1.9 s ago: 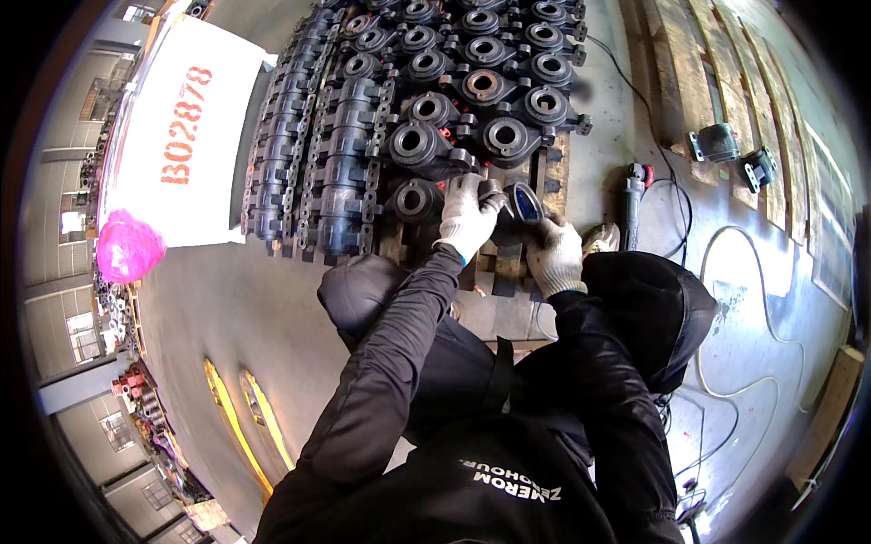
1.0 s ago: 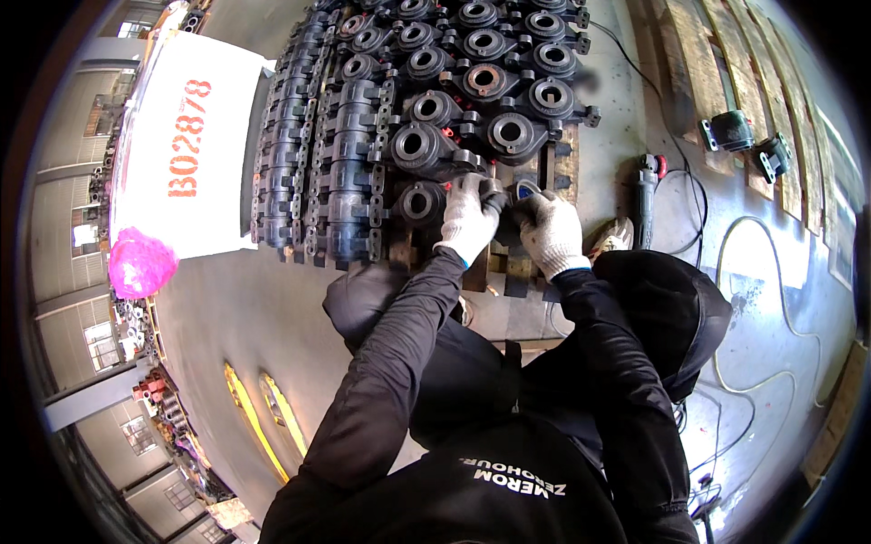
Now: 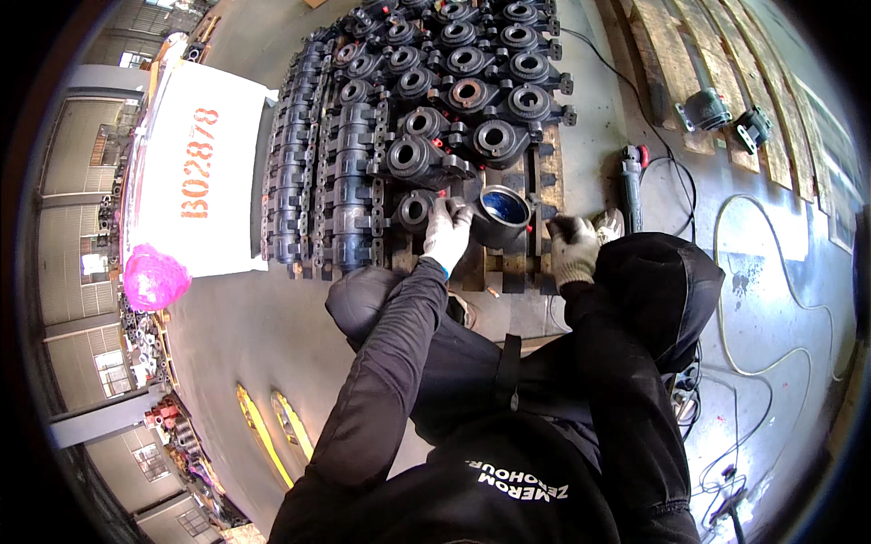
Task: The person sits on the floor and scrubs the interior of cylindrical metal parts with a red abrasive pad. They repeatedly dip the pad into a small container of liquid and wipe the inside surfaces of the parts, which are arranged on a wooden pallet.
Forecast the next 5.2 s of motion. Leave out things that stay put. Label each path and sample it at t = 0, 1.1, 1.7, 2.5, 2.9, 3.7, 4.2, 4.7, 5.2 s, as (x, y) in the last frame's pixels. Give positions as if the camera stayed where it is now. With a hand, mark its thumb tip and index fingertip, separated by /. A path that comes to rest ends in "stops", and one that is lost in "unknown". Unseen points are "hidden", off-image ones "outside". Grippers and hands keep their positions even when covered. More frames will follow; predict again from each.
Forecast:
black cylindrical metal housing with mounting flanges: (498, 218) (505, 223) (510, 220) (504, 220) (508, 218) (506, 219) (510, 218) stops
dark red abrasive pad: (559, 226) (530, 261) (538, 259) (540, 247) (531, 267) (540, 253) (523, 279) (527, 272) (504, 287)
left hand: (466, 208)/(453, 205) (480, 221)/(467, 211) (489, 212)/(474, 201) (490, 208)/(470, 208) (492, 198)/(474, 200) (488, 202)/(469, 206) (494, 197)/(474, 199) (496, 201)/(477, 205) (493, 206)/(473, 209)
right hand: (554, 225)/(560, 217) (534, 220)/(538, 220) (540, 219)/(540, 218) (536, 209)/(537, 210) (541, 228)/(539, 229) (537, 210)/(541, 210) (536, 233)/(536, 238) (542, 228)/(541, 228) (523, 241)/(527, 251)

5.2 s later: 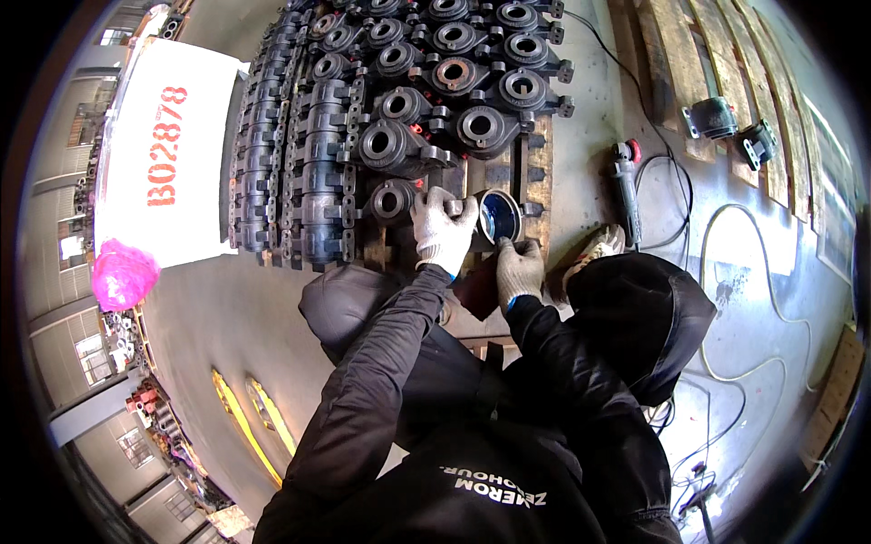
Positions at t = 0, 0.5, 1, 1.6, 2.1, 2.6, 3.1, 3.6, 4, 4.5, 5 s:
dark red abrasive pad: (480, 287) (482, 287) (497, 280) (492, 290) hidden hidden hidden (514, 235) (529, 182) (493, 193) (517, 205)
left hand: (472, 202)/(451, 204) (464, 206)/(444, 212) (467, 206)/(446, 208) (480, 200)/(458, 202) (491, 198)/(467, 197) (489, 188)/(466, 189) (494, 200)/(476, 200) (484, 190)/(471, 189) (476, 187)/(465, 187) (470, 188)/(458, 191) (477, 213)/(470, 212)
right hand: (503, 239)/(507, 249) (502, 239)/(509, 248) (516, 231)/(518, 234) (510, 239)/(514, 237) (517, 243)/(522, 245) (501, 238)/(507, 232) (506, 197)/(516, 200) (511, 233)/(516, 229) (523, 181)/(528, 170) (491, 198)/(486, 188) (509, 198)/(515, 197)

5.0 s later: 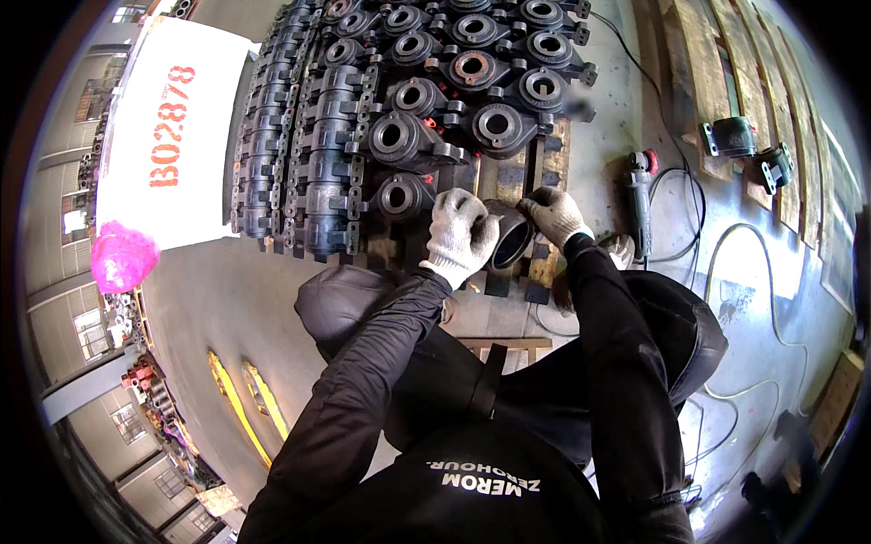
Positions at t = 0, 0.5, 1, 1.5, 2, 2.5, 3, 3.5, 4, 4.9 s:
black cylindrical metal housing with mounting flanges: (505, 235) (501, 238) (500, 238) (500, 244) (494, 244) (474, 247) (477, 248) (470, 252) stops
dark red abrasive pad: (527, 209) (516, 214) (514, 215) (514, 218) (607, 104) (607, 117) (560, 119) (542, 171) (559, 97) hidden
left hand: (486, 218)/(479, 215) (488, 225)/(482, 221) (487, 223)/(482, 219) (482, 234)/(479, 229) (460, 224)/(454, 193) (435, 235)/(425, 225) (439, 227)/(428, 228) (394, 224)/(387, 218) (312, 346)/(310, 339) (425, 460)/(429, 458)
right hand: (519, 202)/(525, 201) (517, 212)/(519, 206) (513, 214)/(517, 208) (516, 218)/(521, 213) (614, 81)/(611, 76) (653, 89)/(638, 78) (628, 88)/(610, 72) (607, 147)/(608, 108) (618, 47)/(597, 57) (245, 338)/(253, 320)

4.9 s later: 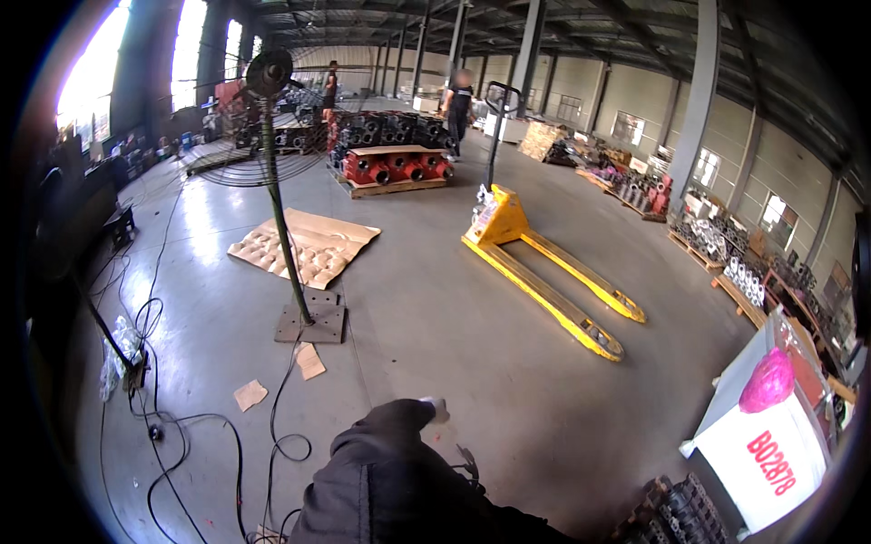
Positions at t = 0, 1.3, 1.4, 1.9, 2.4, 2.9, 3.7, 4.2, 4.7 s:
left hand: (442, 416)/(436, 413) (470, 477)/(460, 473) (477, 475)/(467, 472) (550, 451)/(543, 447) (703, 530)/(714, 534) outside outside outside outside
right hand: (672, 519)/(667, 521) outside outside outside outside outside outside outside outside

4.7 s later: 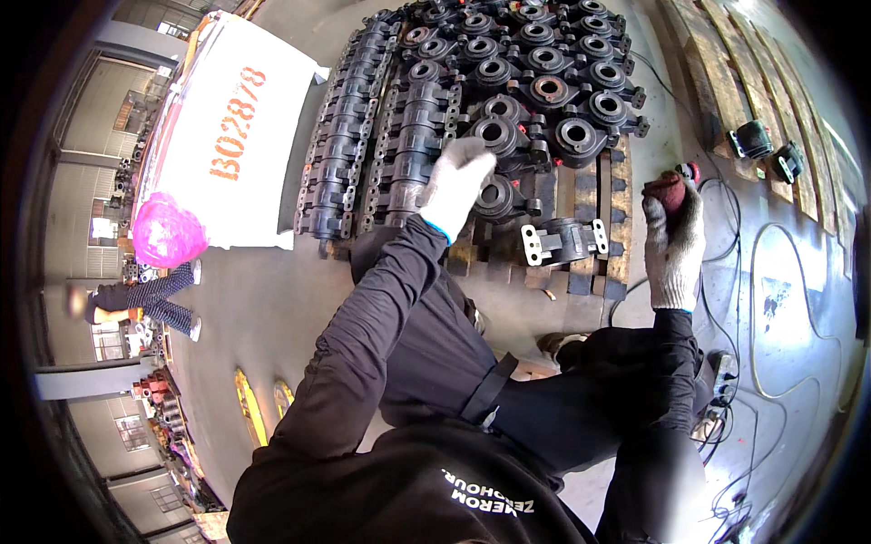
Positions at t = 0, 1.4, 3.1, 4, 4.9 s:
dark red abrasive pad: (666, 194) (600, 235) (596, 222) (595, 222) (595, 242)
left hand: (492, 163)/(488, 148) (522, 281)/(520, 246) (518, 278)/(516, 244) (520, 270)/(523, 236) (516, 269)/(523, 234)
right hand: (649, 201)/(672, 181) (596, 231)/(606, 234) (590, 225)/(598, 210) (593, 223)/(595, 218) (599, 243)/(599, 239)

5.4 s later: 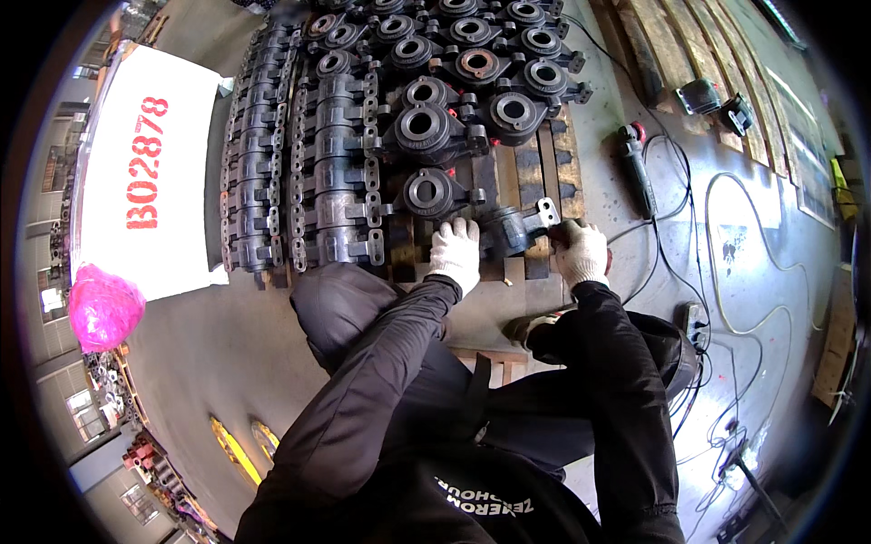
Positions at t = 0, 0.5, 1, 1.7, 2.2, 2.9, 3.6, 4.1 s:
dark red abrasive pad: (561, 234) (556, 223) (541, 202) (571, 235) (537, 205) (553, 227) (558, 208) (553, 268)
right hand: (559, 242)/(561, 231) (553, 224)/(553, 216) (537, 206)/(538, 193) (580, 201)/(575, 207) (533, 200)/(539, 185) (563, 194)/(555, 196) (555, 200)/(556, 198) (582, 240)/(578, 241)

